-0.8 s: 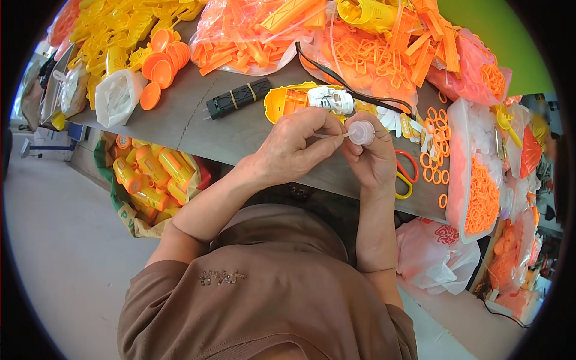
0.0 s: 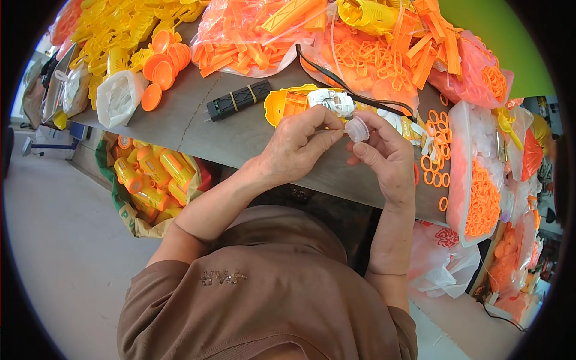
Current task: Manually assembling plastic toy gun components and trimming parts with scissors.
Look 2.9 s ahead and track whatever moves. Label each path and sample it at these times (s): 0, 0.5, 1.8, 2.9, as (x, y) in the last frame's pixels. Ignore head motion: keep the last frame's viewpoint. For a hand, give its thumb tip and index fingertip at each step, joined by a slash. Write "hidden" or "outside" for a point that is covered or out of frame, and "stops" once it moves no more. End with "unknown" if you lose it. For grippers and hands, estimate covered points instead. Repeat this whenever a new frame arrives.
translucent round plastic cap: (357, 130) (350, 136) (333, 169) (328, 126)
thin translucent plastic tube: (331, 131) (340, 132) (308, 119) (356, 127)
left hand: (338, 135)/(335, 131) (335, 134)/(334, 130) (331, 170)/(341, 156) (321, 126)/(334, 114)
right hand: (354, 146)/(355, 115) (348, 152)/(354, 123) (334, 166)/(335, 165) (337, 127)/(334, 129)

